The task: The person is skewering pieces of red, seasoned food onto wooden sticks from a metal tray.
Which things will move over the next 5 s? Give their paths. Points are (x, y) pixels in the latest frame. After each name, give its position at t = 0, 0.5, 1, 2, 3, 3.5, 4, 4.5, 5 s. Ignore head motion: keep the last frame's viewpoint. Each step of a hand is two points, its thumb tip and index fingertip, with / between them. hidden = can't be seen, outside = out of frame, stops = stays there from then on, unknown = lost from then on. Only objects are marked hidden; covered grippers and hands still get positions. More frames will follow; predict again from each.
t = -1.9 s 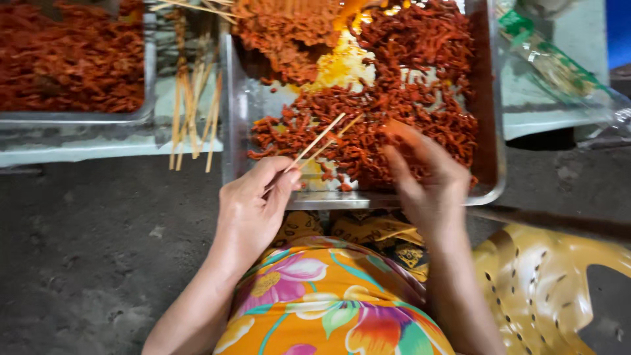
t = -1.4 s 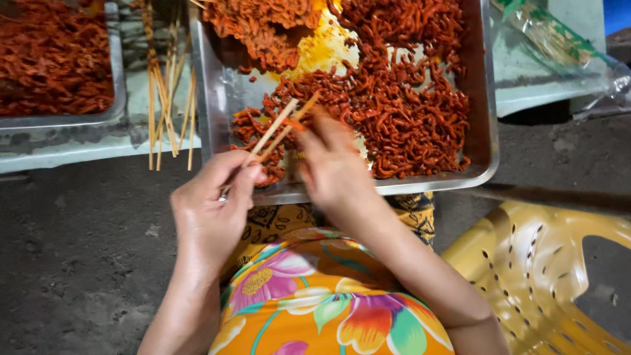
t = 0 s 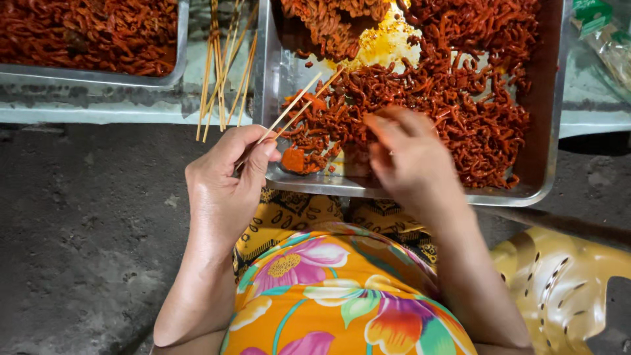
pair of wooden skewers: (290, 113) (282, 113) (287, 111) (281, 113) (286, 112) (275, 109) (299, 114) (312, 126) (345, 144)
red seasoned food strip: hidden hidden hidden hidden hidden hidden hidden (379, 134) (391, 125)
left hand: (270, 142)/(267, 132) (266, 143)/(265, 134) (267, 141)/(266, 132) (264, 140)/(264, 133) (266, 141)/(265, 134) (256, 140)/(255, 132) (275, 145)/(272, 134) (287, 154)/(284, 144) (315, 169)/(311, 155)
right hand: (375, 153)/(366, 126) (371, 136)/(361, 121) (353, 130)/(361, 119) (409, 115)/(414, 96) (371, 150)/(364, 125) (411, 132)/(412, 104) (333, 162)/(334, 154) (385, 139)/(386, 118) (413, 122)/(406, 110)

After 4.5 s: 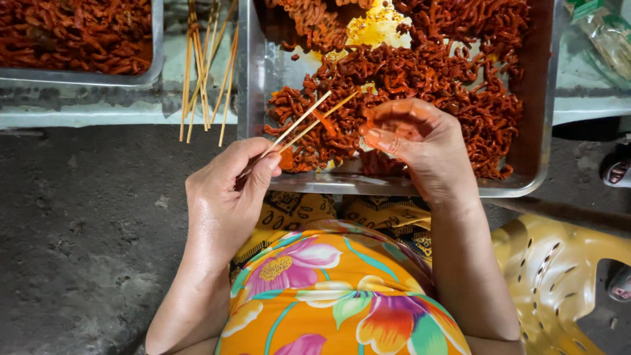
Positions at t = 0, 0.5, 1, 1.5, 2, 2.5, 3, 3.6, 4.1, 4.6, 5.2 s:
pair of wooden skewers: (301, 126) (336, 145) (333, 141) (339, 143) (341, 137) (344, 140) (348, 137) (264, 131) (256, 129) (317, 135) (354, 123)
red seasoned food strip: (371, 132) (382, 123) (380, 121) (383, 115) (383, 110) (385, 116) (386, 113) (362, 112) (355, 119) (340, 123) (321, 127)
left hand: (275, 156)/(272, 146) (305, 171)/(300, 157) (301, 167)/(298, 156) (305, 166)/(301, 160) (307, 164)/(303, 156) (311, 167)/(308, 158) (308, 166)/(309, 157) (244, 150)/(244, 145) (241, 155)/(240, 149) (299, 151)/(301, 139) (311, 159)/(310, 145)
right hand: (376, 137)/(378, 116) (405, 120)/(397, 108) (401, 126)/(402, 110) (402, 124)/(401, 110) (421, 113)/(410, 119) (409, 116)/(404, 99) (401, 121)/(398, 101) (383, 121)/(372, 109) (383, 121)/(368, 117) (395, 116)/(374, 99) (345, 130)/(322, 121)

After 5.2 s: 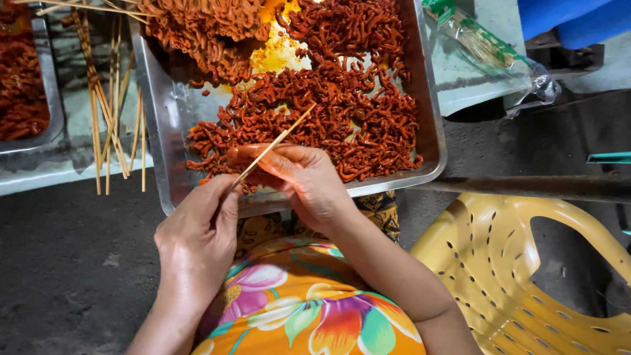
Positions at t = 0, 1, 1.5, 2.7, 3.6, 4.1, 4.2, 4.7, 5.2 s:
pair of wooden skewers: (268, 149) (227, 145) (234, 147) (284, 171) (280, 172) (248, 156) (236, 157) (224, 155) (221, 154)
red seasoned food strip: hidden hidden (357, 129) (328, 140) (320, 139) hidden hidden hidden hidden
left hand: (234, 190)/(230, 178) (205, 180)/(200, 172) (212, 181)/(206, 172) (249, 201)/(246, 193) (247, 201)/(244, 191) (215, 193)/(214, 181) (206, 192)/(203, 181) (198, 190)/(193, 179) (196, 185)/(191, 174)
right hand: (263, 157)/(243, 151) (345, 156)/(337, 115) (365, 135)/(365, 123) (344, 138)/(340, 124) (333, 145)/(338, 132) (356, 148)/(350, 127) (359, 149)/(354, 124) (335, 141)/(334, 129) (352, 146)/(348, 127)

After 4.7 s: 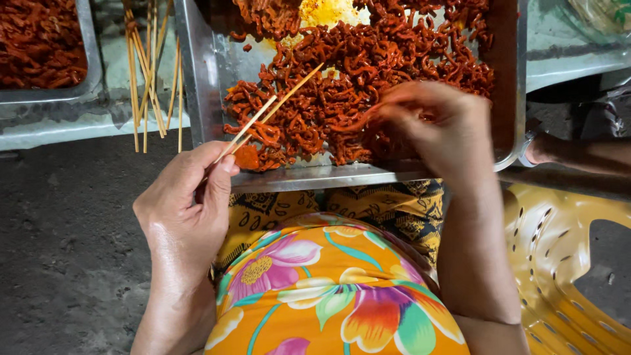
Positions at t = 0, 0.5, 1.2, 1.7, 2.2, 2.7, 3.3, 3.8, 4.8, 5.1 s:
pair of wooden skewers: (258, 118) (254, 117) (300, 117) (327, 111) (311, 117) (294, 117) (292, 116) (295, 116) stops
left hand: (228, 155)/(223, 143) (226, 150)/(221, 138) (262, 151)/(258, 138) (286, 143)/(285, 128) (274, 153)/(275, 139) (265, 147)/(260, 135) (262, 147)/(258, 131) (266, 144)/(261, 132) stops
right hand: (384, 111)/(385, 96) (408, 119)/(405, 95) (426, 126)/(422, 122) (438, 146)/(431, 108) (377, 136)/(380, 117) (453, 182)/(447, 154) (376, 171)/(375, 140) (482, 141)/(474, 133) (501, 128)/(504, 118) (476, 127)/(486, 121)

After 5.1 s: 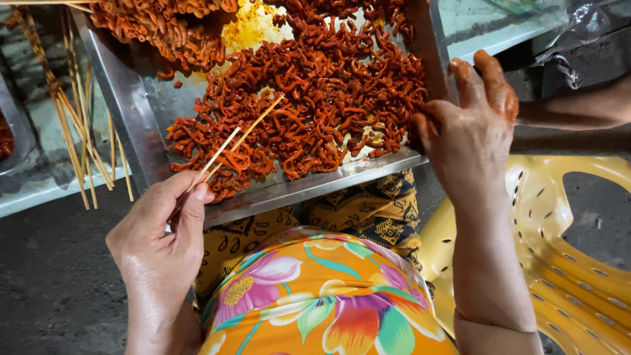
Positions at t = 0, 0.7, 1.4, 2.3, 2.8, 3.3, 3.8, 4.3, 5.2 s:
pair of wooden skewers: (227, 148) (225, 150) (293, 166) (293, 165) (280, 140) (246, 143) (242, 143) (241, 142) (299, 168)
red seasoned food strip: hidden hidden (365, 121) (344, 128) hidden hidden hidden hidden hidden
left hand: (202, 183)/(193, 173) (196, 188)/(189, 175) (253, 200)/(249, 189) (254, 199)/(251, 185) (240, 183)/(235, 173) (215, 183)/(207, 172) (210, 184)/(202, 174) (209, 185)/(201, 174) (263, 200)/(256, 191)
right hand: (420, 115)/(427, 108) (417, 122)/(423, 110) (387, 116)/(379, 105) (365, 126)/(362, 116) (378, 108)/(384, 73) (349, 122)/(354, 112) (381, 123)/(378, 101) (372, 124)/(374, 113) (381, 121)/(373, 114)

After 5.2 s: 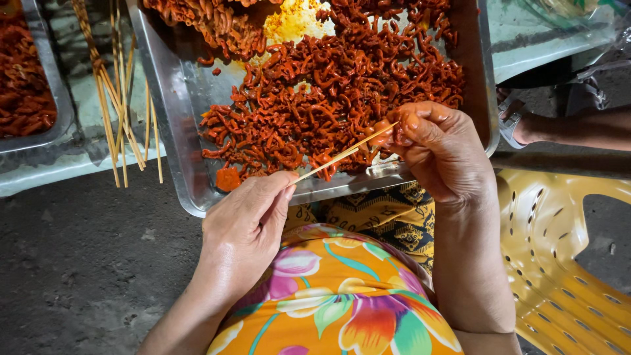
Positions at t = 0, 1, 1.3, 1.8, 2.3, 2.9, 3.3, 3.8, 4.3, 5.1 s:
pair of wooden skewers: (333, 160) (306, 132) (285, 126) (272, 125) (267, 122) (268, 124) (260, 127) (252, 129) (278, 139) (302, 148)
red seasoned food strip: hidden hidden hidden hidden hidden hidden hidden (329, 107) (360, 110) (355, 108)
left hand: (293, 188)/(289, 178) (266, 173)/(264, 162) (246, 169)/(240, 158) (236, 168)/(230, 157) (231, 166)/(224, 154) (231, 167)/(225, 156) (225, 169)/(218, 157) (216, 174)/(209, 162) (238, 181)/(234, 167) (261, 182)/(257, 171)
right hand: (416, 122)/(407, 115) (399, 109)/(403, 96) (355, 135)/(363, 116) (408, 127)/(424, 104) (385, 142)/(386, 128) (388, 137)/(397, 121) (369, 134)/(371, 118) (335, 109)/(341, 95) (378, 106)/(375, 95) (379, 111)/(381, 97)

